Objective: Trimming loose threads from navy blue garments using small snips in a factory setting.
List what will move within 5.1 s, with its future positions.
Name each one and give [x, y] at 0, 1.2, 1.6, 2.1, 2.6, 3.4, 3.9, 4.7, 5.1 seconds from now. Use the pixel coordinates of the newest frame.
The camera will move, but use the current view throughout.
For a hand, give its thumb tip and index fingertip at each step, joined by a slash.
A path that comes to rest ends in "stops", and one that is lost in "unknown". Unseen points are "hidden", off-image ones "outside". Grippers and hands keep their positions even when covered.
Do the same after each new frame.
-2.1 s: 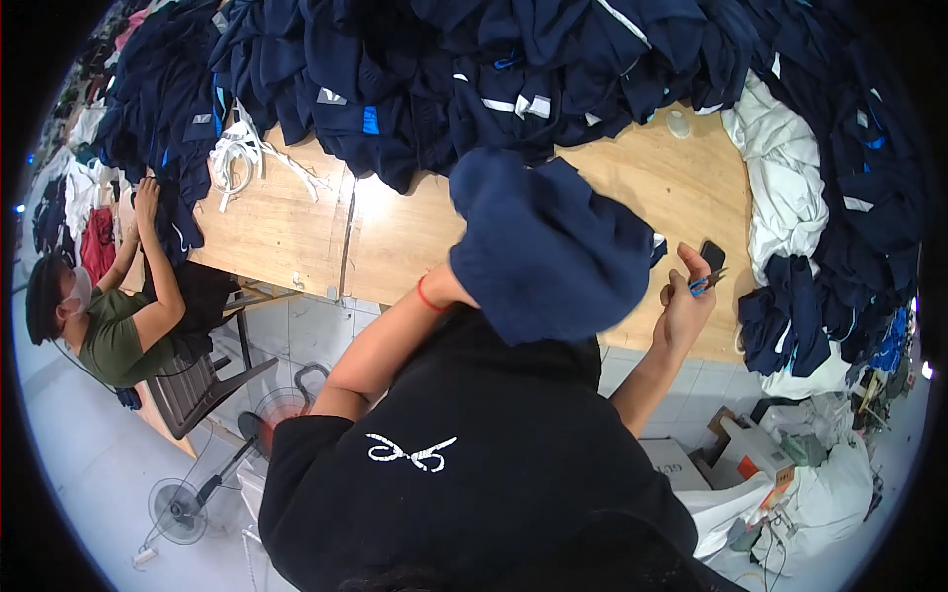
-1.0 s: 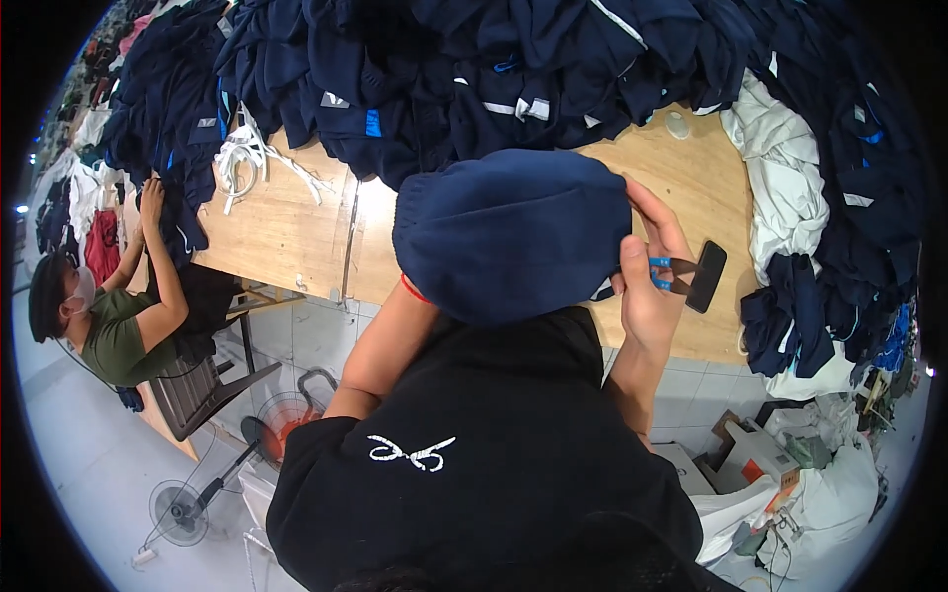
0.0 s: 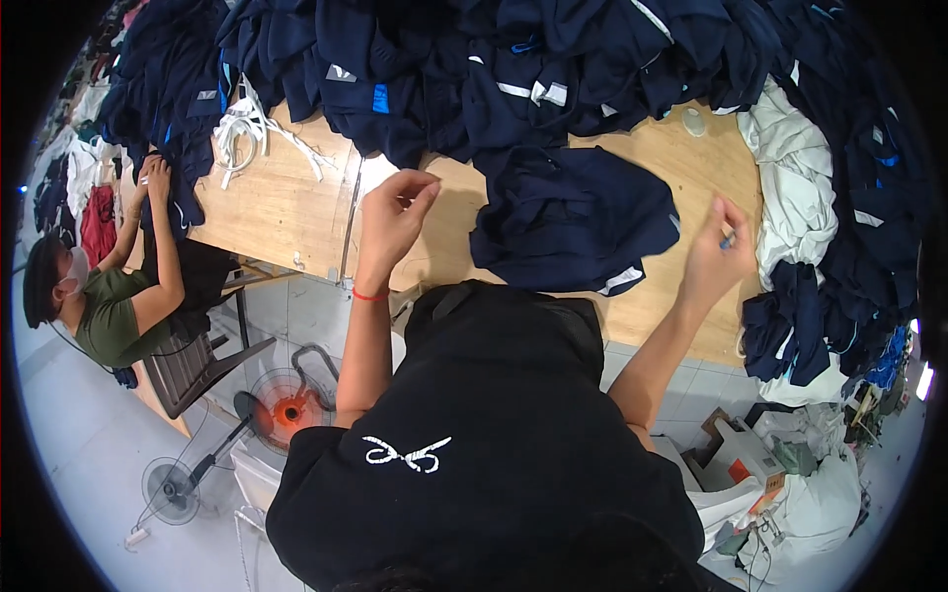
navy blue shorts: [572, 219] [545, 227] [551, 236] [572, 189] [573, 189] [548, 194] [561, 185] [541, 182] [541, 182]
blue-handled thread snips: [727, 238] [791, 289] [798, 307] [738, 286] [736, 292] [651, 265] [681, 292] [653, 281] [630, 296]
left hand: [446, 187]/[448, 189] [314, 164]/[342, 156] [316, 184]/[319, 197] [326, 144]/[414, 112] [316, 147]/[414, 111] [518, 204]/[529, 220] [565, 201]/[574, 191] [562, 253]/[555, 245] [561, 259]/[582, 208]
right hand: [718, 200]/[719, 197] [769, 258]/[758, 250] [781, 281]/[767, 270] [757, 251]/[755, 242] [756, 248]/[751, 246] [649, 231]/[646, 236] [677, 256]/[678, 233] [627, 229]/[638, 226] [610, 245]/[615, 247]

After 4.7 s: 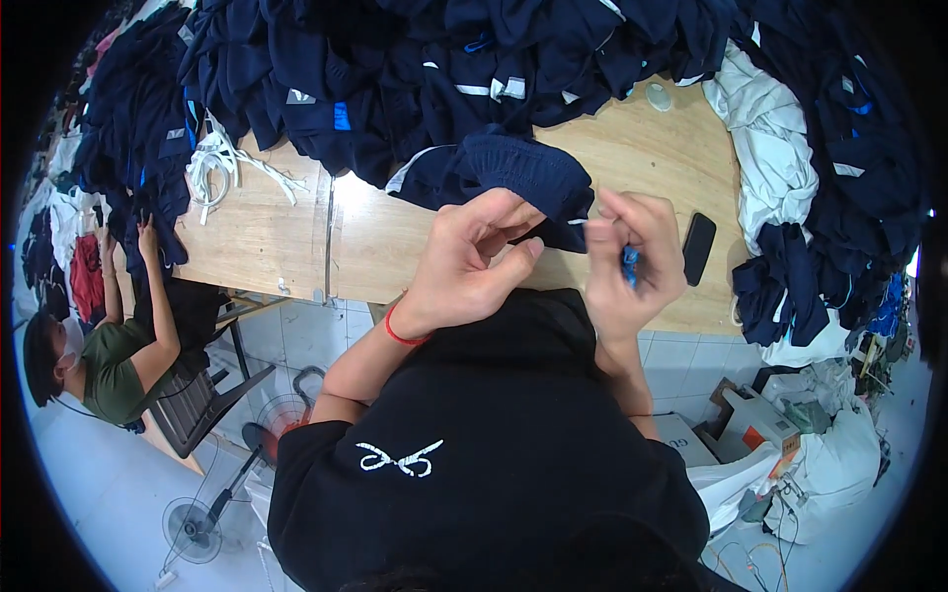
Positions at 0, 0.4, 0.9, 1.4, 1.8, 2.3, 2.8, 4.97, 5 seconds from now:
navy blue shorts: [507, 178] [507, 177] [507, 175] [514, 178] [501, 206] [484, 214] [490, 206] [486, 197] [486, 197]
blue-handled thread snips: [630, 262] [608, 280] [589, 228] [639, 212] [663, 235] [580, 224] [513, 185] [626, 226] [617, 227]
left hand: [534, 246]/[526, 239] [534, 252]/[549, 198] [535, 261]/[550, 198] [533, 269]/[554, 187] [425, 246]/[426, 244] [376, 184]/[370, 174] [424, 195]/[412, 191] [392, 219]/[390, 213] [393, 230]/[392, 230]
right hand: [596, 214]/[606, 209] [581, 232]/[586, 233] [553, 220]/[596, 209] [637, 195]/[641, 197] [642, 220]/[640, 219] [560, 221]/[569, 207] [483, 179]/[490, 176] [604, 215]/[600, 212] [595, 221]/[592, 216]

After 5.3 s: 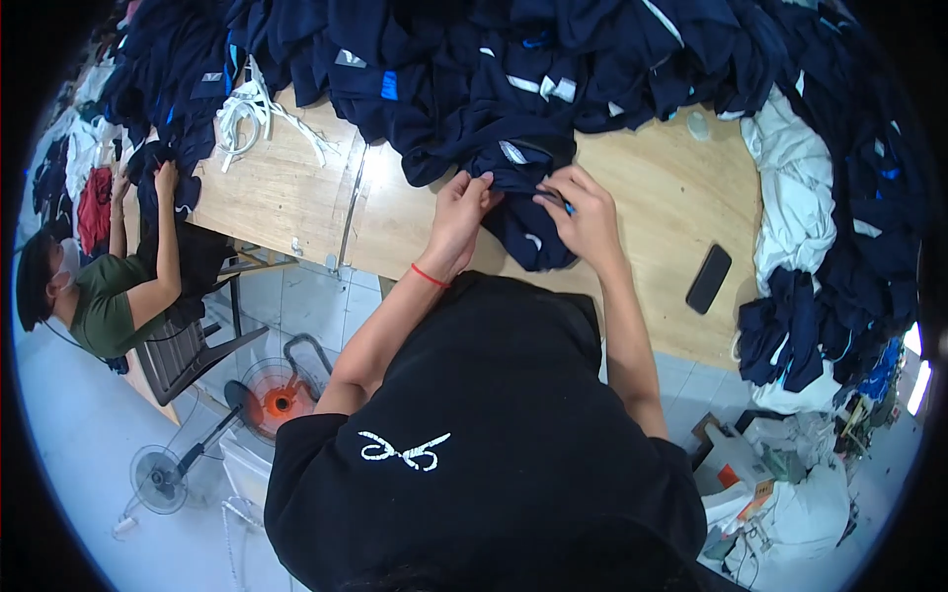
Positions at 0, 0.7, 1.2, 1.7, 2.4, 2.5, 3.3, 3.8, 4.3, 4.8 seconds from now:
navy blue shorts: [511, 181] [543, 179] [547, 206] [508, 143] [526, 186] [541, 192] [547, 200] [559, 194] [544, 192] [520, 176]
blue-handled thread snips: [558, 200] [644, 240] [648, 185] [604, 225] [640, 239] [638, 225] [622, 240] [529, 313] [633, 314] hidden
left hand: [492, 174]/[495, 182] [537, 235]/[557, 145] [532, 195]/[561, 157] [461, 135]/[480, 79] [488, 201]/[507, 156] [492, 227]/[526, 184] [532, 236]/[551, 189] [512, 185]/[554, 176] [516, 215]/[547, 173] [464, 169]/[495, 123]
right hand: [545, 197]/[546, 184] [595, 211]/[612, 195] [631, 160]/[634, 153] [557, 221]/[567, 207] [603, 225]/[607, 203] [600, 206]/[609, 179] [578, 228]/[595, 215] [537, 302]/[506, 252] [587, 314]/[577, 295] [706, 575]/[673, 590]

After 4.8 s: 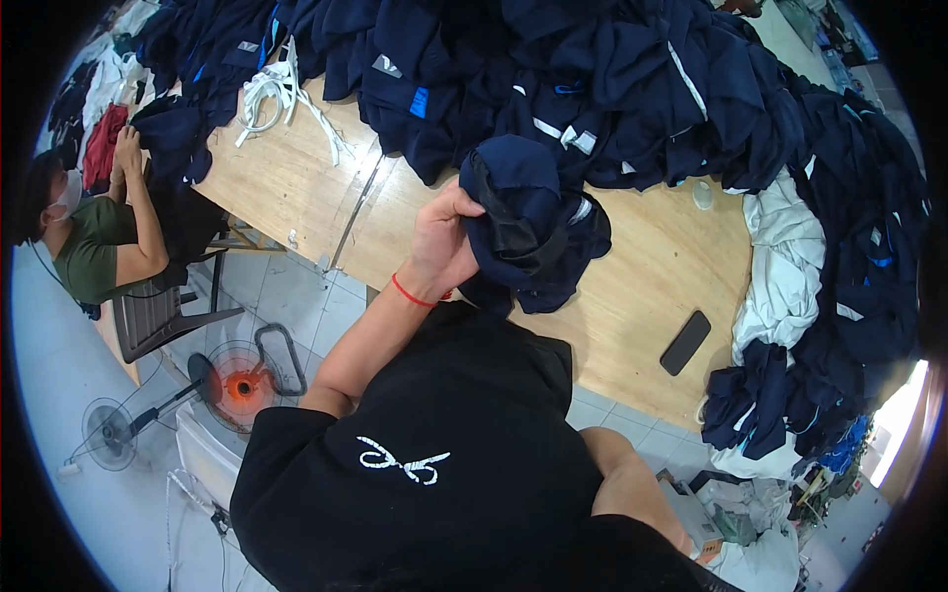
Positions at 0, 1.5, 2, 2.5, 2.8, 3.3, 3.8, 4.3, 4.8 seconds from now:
navy blue shorts: [527, 219] [483, 223] [476, 231] [567, 248] [577, 265] [578, 244] [575, 254] [570, 248] [569, 247]
blue-handled thread snips: hidden hidden [583, 220] [656, 313] [646, 308] [725, 346] [703, 328] [660, 329] [645, 283]
left hand: [477, 203]/[515, 164] [411, 198]/[411, 168] [419, 231]/[425, 215] [496, 224]/[533, 190] [515, 251]/[532, 193] [493, 171]/[534, 120] [467, 203]/[507, 190] [460, 200]/[468, 189] [507, 192]/[503, 188]
right hand: outside [527, 266]/[519, 245] [559, 213]/[561, 206] [623, 300]/[639, 294] [624, 314]/[642, 289] [672, 321]/[705, 296] [699, 313]/[717, 300] [647, 315]/[647, 302] [632, 254]/[631, 265]

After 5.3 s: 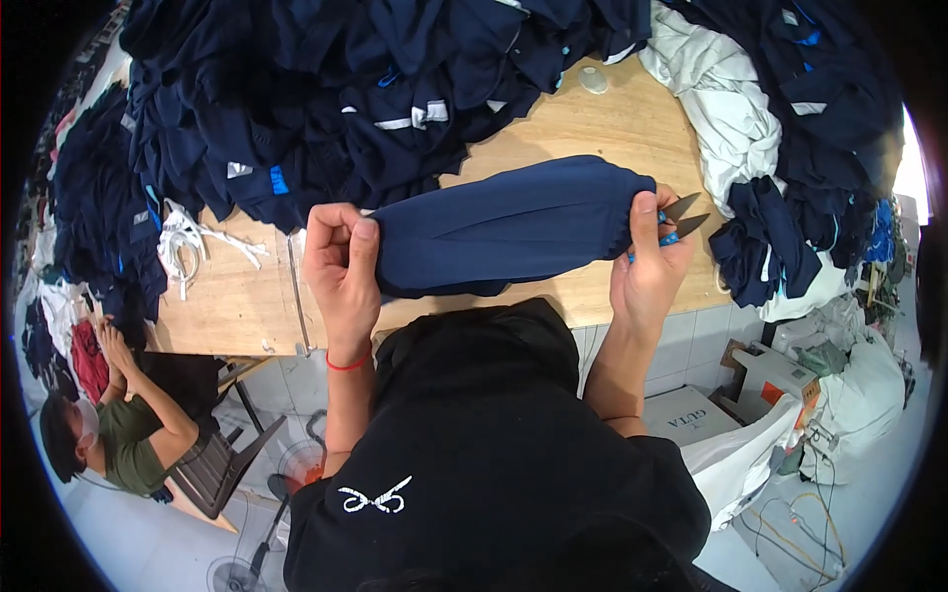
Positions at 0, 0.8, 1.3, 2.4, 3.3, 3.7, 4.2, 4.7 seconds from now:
navy blue shorts: [507, 228] [475, 234] [450, 228] [435, 224] [518, 204] [517, 195] [513, 201] [511, 202]
blue-handled thread snips: [674, 222] [627, 212] [617, 234] [576, 231] [632, 266] [601, 270] [617, 259] [586, 287]
left hand: [367, 218]/[365, 223] [432, 214]/[433, 210] [506, 221]/[504, 175] [397, 261]/[361, 222] [473, 284]/[457, 263] [441, 268]/[443, 251] [412, 263]/[416, 249] [406, 260]/[409, 245]
right hand: [634, 198]/[636, 200] [604, 204]/[604, 206] [582, 223]/[575, 220] [554, 230]/[553, 228] [612, 262]/[618, 251] [577, 274]/[587, 255] [588, 251]/[587, 255] [562, 280]/[572, 268]

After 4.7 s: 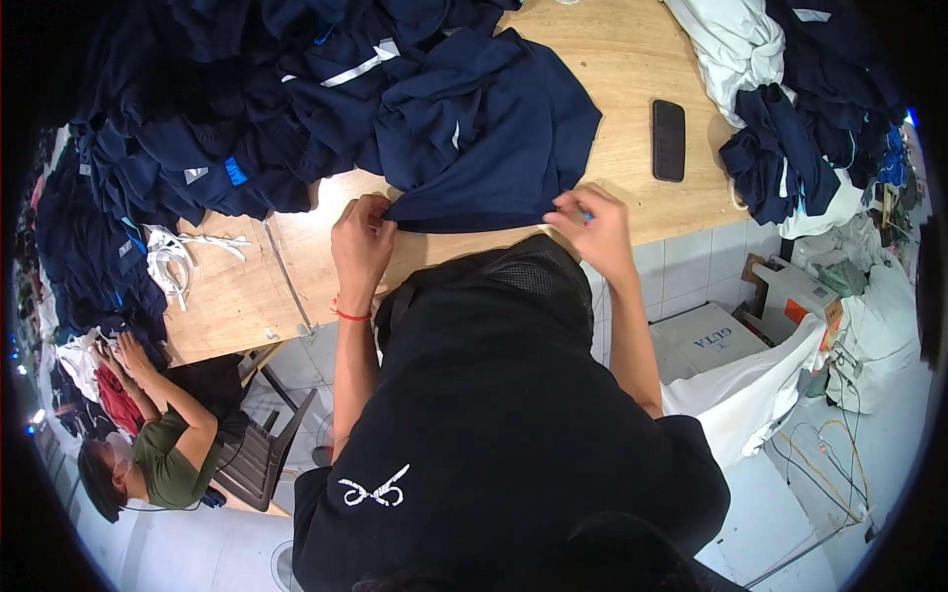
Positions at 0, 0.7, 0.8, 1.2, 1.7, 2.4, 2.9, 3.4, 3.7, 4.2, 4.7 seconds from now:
navy blue shorts: [486, 136] [489, 134] [481, 131] [465, 122] [446, 121] [449, 138] [447, 142] [451, 143] [454, 140] [445, 155] [452, 153]
blue-handled thread snips: [587, 216] [576, 206] [590, 202] [574, 250] [580, 240] [552, 206] [565, 201] [571, 207] [561, 175] [603, 185] [639, 189]
left hand: [387, 220]/[386, 204] [513, 226]/[521, 232] [517, 193]/[533, 208] [489, 179]/[477, 142] [490, 217]/[441, 134] [479, 220]/[450, 141] [479, 222]/[457, 146] [478, 207]/[455, 138] [469, 158]/[477, 134] [501, 215]/[507, 189] [480, 207]/[493, 181]
right hand: [559, 212]/[569, 197] [547, 200]/[552, 194] [559, 192]/[562, 186] [540, 201]/[543, 189] [512, 204]/[519, 174] [518, 225]/[543, 187] [521, 214]/[544, 189] [515, 210]/[540, 179] [515, 162]/[523, 167] [555, 158]/[551, 138] [583, 166]/[587, 170]

